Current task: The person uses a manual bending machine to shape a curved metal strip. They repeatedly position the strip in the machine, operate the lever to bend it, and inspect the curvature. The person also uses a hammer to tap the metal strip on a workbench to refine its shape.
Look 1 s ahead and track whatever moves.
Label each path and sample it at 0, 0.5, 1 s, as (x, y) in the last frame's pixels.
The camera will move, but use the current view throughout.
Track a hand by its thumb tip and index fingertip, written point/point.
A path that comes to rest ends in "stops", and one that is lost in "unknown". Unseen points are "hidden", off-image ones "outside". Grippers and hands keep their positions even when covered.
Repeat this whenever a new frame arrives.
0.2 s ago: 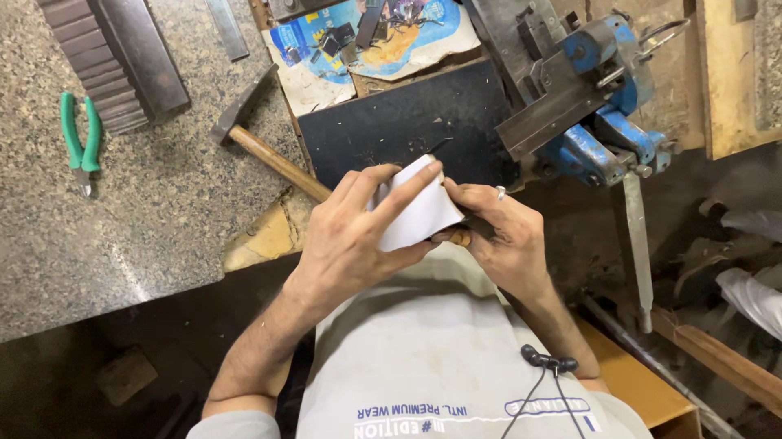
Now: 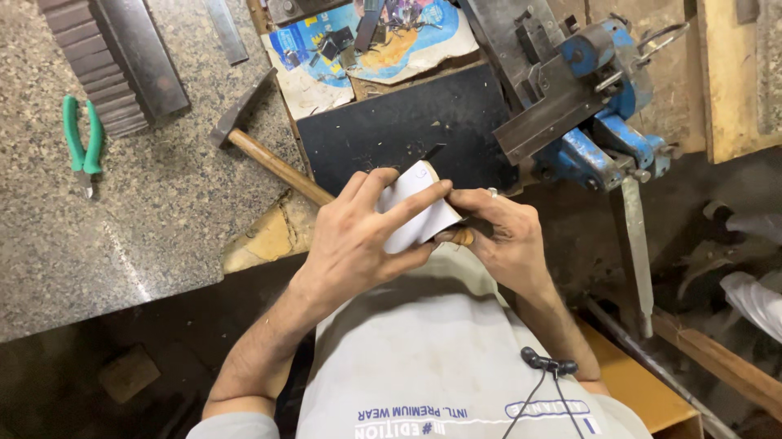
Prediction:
white template block with curved dark metal strip: (418, 210) (374, 221) (267, 276)
left hand: (428, 245)/(445, 180) (391, 229)/(377, 189) (258, 269)/(250, 250)
right hand: (444, 229)/(447, 195) (422, 199)/(415, 184) (323, 206)/(322, 191)

